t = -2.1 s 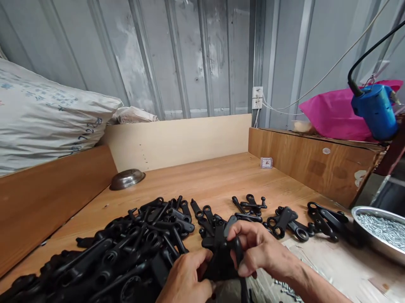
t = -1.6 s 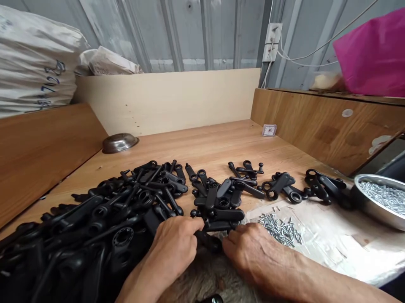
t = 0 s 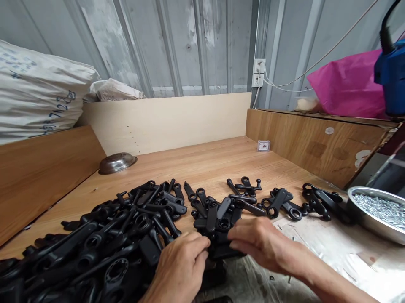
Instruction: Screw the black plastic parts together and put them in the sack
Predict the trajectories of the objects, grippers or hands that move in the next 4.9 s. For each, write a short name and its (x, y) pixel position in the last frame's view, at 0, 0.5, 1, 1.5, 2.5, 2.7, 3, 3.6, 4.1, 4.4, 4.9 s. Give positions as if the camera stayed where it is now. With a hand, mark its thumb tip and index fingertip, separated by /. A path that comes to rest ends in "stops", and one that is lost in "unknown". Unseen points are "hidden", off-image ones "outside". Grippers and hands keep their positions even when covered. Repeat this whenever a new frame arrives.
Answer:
black plastic crank handle: hidden hidden hidden (219, 259) (212, 264) (211, 262) stops
black plastic crank handle: hidden hidden hidden hidden hidden hidden hidden hidden (200, 216) (206, 208) (220, 217)
left hand: (199, 248)/(211, 249) (202, 247)/(214, 248) (214, 245)/(217, 257) (205, 263)/(218, 266) (200, 246)/(200, 244) (199, 266)/(202, 256) (206, 236)/(201, 243) (202, 230)/(214, 221) (194, 211)/(191, 194) (199, 215)/(195, 201) (202, 237)/(209, 236)
right hand: (231, 246)/(237, 256) (232, 227)/(232, 230) (244, 221)/(243, 224) (251, 236)/(245, 240) (253, 241)/(247, 250) (250, 228)/(237, 234) outside outside (206, 249)/(201, 226) (218, 219)/(212, 213) (234, 219)/(226, 217)

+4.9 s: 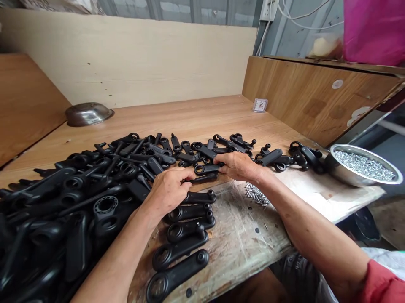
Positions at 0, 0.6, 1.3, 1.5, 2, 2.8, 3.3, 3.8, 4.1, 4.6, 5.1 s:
black plastic crank handle: (208, 168) (207, 177) (205, 201) (201, 199) (209, 179) stops
black plastic crank handle: (202, 178) (201, 175) (198, 174) (198, 174) (196, 173) (196, 173) (196, 173) (196, 173) hidden hidden hidden
black plastic crank handle: hidden hidden hidden hidden hidden hidden (193, 160) (212, 153) (245, 162) (250, 165) (250, 165)
black plastic crank handle: hidden hidden hidden hidden hidden hidden hidden hidden hidden (250, 137) (239, 155)
left hand: (189, 182)/(197, 182) (188, 175)/(191, 170) (210, 175)/(210, 167) (208, 168)/(210, 165) unknown
right hand: (221, 170)/(214, 168) (211, 165)/(203, 166) (208, 201)/(186, 194) (195, 209)/(185, 201) (223, 185)/(218, 182) (233, 149)/(225, 146) (211, 165)/(208, 167) (245, 146)/(238, 145) (258, 144)/(257, 142) (248, 132)/(245, 136) (258, 145)/(256, 141)

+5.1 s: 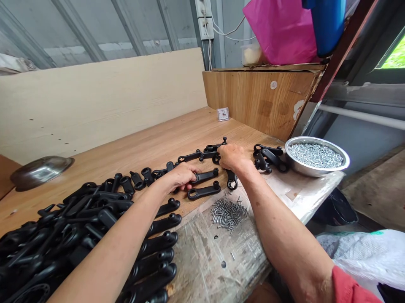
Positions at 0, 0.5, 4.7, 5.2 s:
black plastic crank handle: (204, 177) (210, 184) stops
black plastic crank handle: hidden (216, 155) (213, 178) (213, 178)
black plastic crank handle: (190, 157) (196, 154) (205, 171) (205, 171)
black plastic crank handle: hidden hidden (222, 143) (213, 137)
left hand: (204, 175)/(203, 177) (196, 156)/(193, 153) (219, 146)/(215, 145) (219, 132)/(218, 129)
right hand: (221, 160)/(220, 155) (220, 150)/(212, 147) (232, 150)/(228, 153) (221, 156)/(226, 154)

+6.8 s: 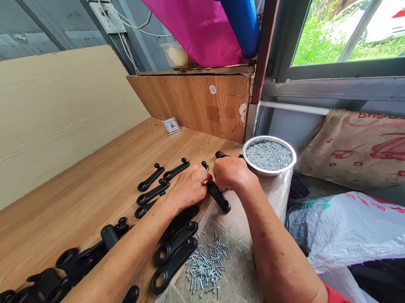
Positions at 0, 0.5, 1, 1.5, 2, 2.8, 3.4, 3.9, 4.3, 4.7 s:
black plastic crank handle: (218, 195) (217, 201) (203, 186) (202, 189) stops
black plastic crank handle: hidden hidden (199, 152) (218, 195) stops
black plastic crank handle: hidden hidden hidden (216, 155) (161, 145) (154, 175) (152, 182) (149, 190) stops
black plastic crank handle: hidden hidden hidden hidden (216, 159) (198, 170) (181, 179) (185, 182) stops
black plastic crank handle: hidden hidden hidden hidden (229, 167) (229, 167) hidden hidden (195, 153) (199, 150)
left hand: (202, 184)/(211, 186) (216, 207)/(204, 204) (198, 192)/(192, 196) (214, 157)/(209, 156) (164, 149)/(163, 146) (150, 173)/(147, 175) unknown

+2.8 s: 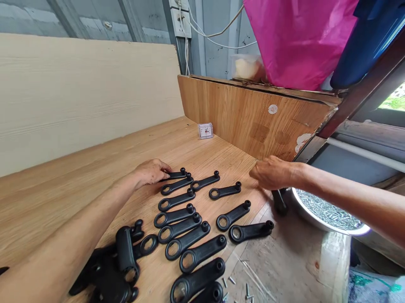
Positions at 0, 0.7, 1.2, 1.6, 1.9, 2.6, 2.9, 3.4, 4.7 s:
black plastic crank handle: (175, 175) (174, 184) (173, 194) (173, 194) (173, 194) (173, 194) (173, 194) (173, 194) hidden
black plastic crank handle: (232, 189) (212, 194) (216, 199) (216, 199) (216, 199) (216, 199) (216, 199) (216, 199) hidden
black plastic crank handle: (278, 200) hidden hidden (229, 167) (232, 166) stops
black plastic crank handle: hidden hidden hidden (53, 286) (59, 278) (130, 239) (117, 232) stops
black plastic crank handle: hidden hidden hidden hidden hidden (135, 265) (135, 265) (135, 265) (44, 218)
black plastic crank handle: hidden hidden (124, 257) (124, 257) (122, 261) (197, 225) hidden hidden hidden
right hand: (263, 177)/(260, 181) (216, 173)/(217, 170) unknown

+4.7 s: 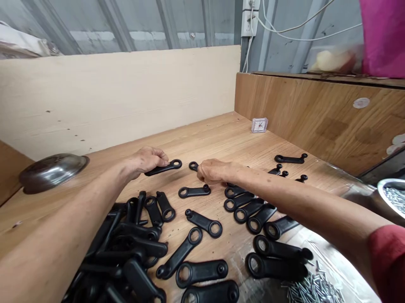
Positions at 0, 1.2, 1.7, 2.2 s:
black plastic crank handle: (194, 191) (206, 208) (204, 216) (196, 213)
black plastic crank handle: (163, 167) (192, 181) stops
black plastic crank handle: (199, 167) (197, 189) stops
left hand: (168, 163)/(167, 164) (189, 218)/(202, 218) (190, 257)/(188, 254) (184, 238)/(193, 219)
right hand: (210, 179)/(206, 182) (196, 181)/(193, 180) (225, 213)/(221, 218) (226, 237)/(217, 235)

